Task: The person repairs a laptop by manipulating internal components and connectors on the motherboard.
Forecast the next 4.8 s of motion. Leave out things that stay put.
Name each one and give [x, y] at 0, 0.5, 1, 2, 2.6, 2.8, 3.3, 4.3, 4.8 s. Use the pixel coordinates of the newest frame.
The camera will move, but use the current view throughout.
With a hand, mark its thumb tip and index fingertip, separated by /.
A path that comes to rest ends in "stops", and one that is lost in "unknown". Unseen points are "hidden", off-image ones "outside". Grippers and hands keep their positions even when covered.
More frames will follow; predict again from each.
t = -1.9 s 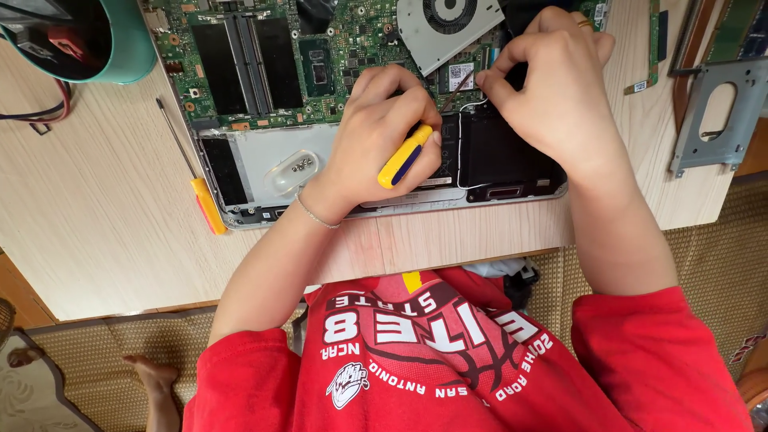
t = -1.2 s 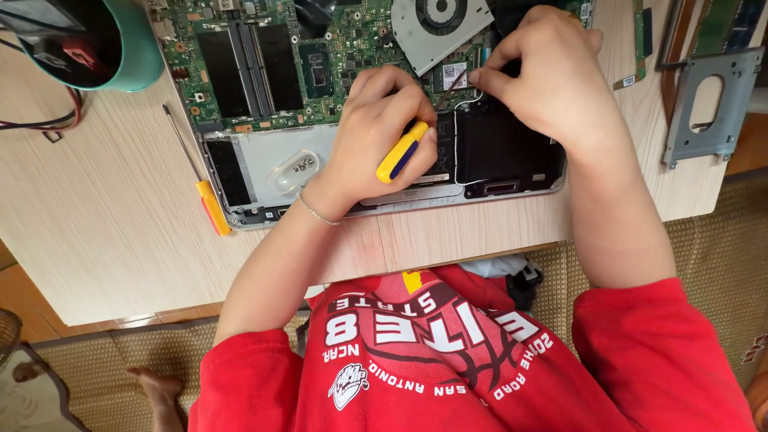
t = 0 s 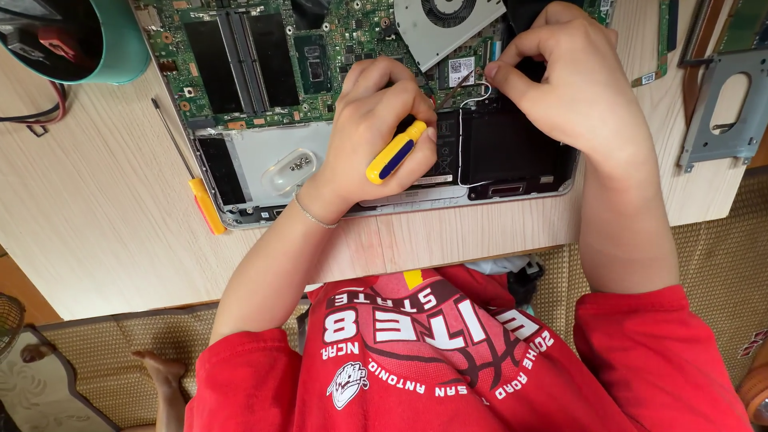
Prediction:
right hand: [496, 76]/[507, 78] [491, 78]/[504, 75] [491, 76]/[498, 73] [506, 76]/[513, 65] [507, 79]/[506, 68] [501, 80]/[507, 72] [503, 77]/[506, 70] [499, 76]/[505, 68] [515, 74]/[511, 80]

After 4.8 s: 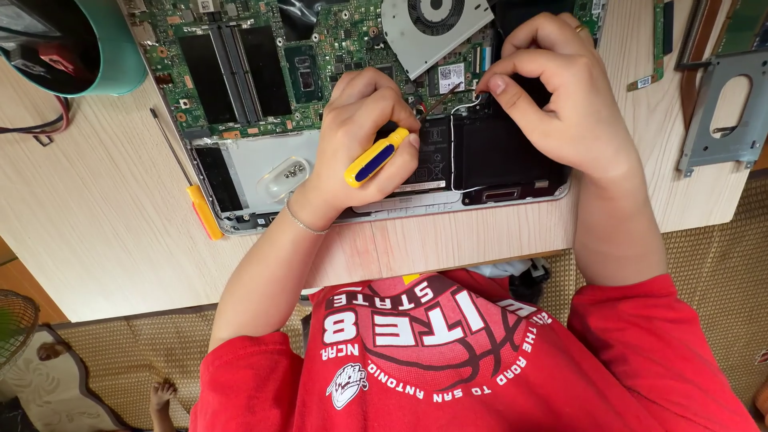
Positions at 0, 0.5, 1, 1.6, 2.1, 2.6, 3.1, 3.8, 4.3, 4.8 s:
yellow and blue screwdriver: [394, 142] [393, 144] [392, 141] [392, 140] [391, 138] [392, 141] [393, 142] [375, 126] [390, 112] [415, 147]
left hand: [413, 143]/[404, 130] [413, 146]/[404, 133] [411, 143]/[402, 130] [410, 141]/[401, 129] [412, 143]/[403, 129] [410, 143]/[401, 130] [411, 145]/[402, 132] [397, 101]/[395, 83] [406, 103]/[396, 88] [416, 127]/[423, 117]
right hand: [497, 85]/[493, 90] [478, 100]/[485, 80] [482, 101]/[483, 83] [479, 96]/[486, 81] [479, 99]/[492, 84] [474, 93]/[477, 81] [478, 90]/[483, 77] [476, 104]/[482, 76] [472, 106]/[474, 79] [470, 104]/[472, 74]

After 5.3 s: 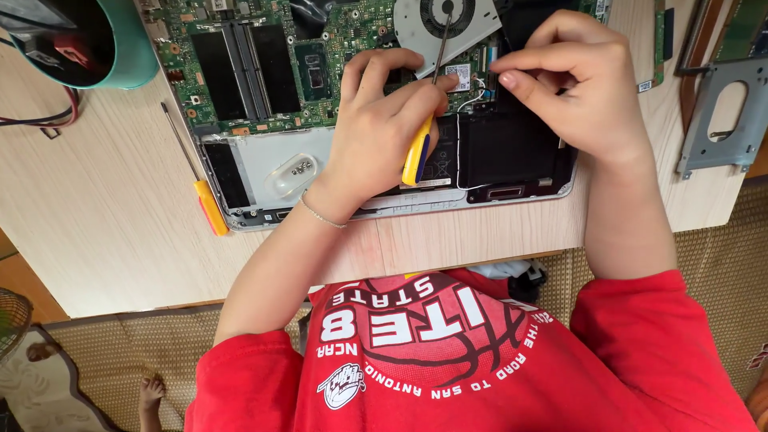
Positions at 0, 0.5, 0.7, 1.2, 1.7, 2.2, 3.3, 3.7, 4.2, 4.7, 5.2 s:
right hand: [504, 79]/[503, 62] [498, 81]/[504, 73] [494, 79]/[504, 78] [485, 112]/[501, 89] [481, 88]/[490, 75] [491, 90]/[492, 79] [505, 105]/[504, 93] [501, 85]/[504, 69] [492, 90]/[498, 72] [481, 92]/[495, 73] [494, 86]/[498, 72]

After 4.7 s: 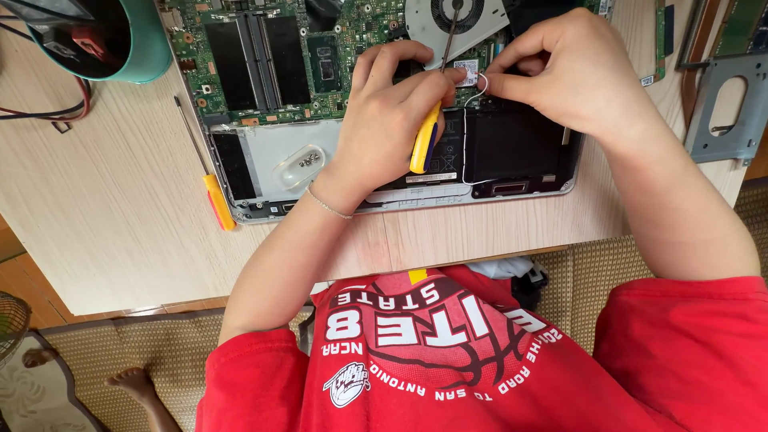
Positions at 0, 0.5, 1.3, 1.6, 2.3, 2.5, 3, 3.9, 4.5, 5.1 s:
right hand: [486, 86]/[500, 67] [499, 80]/[503, 67] [496, 84]/[506, 72] [500, 85]/[508, 78] [500, 80]/[510, 77] [503, 79]/[511, 74] [500, 81]/[508, 78] [493, 81]/[504, 78] stops

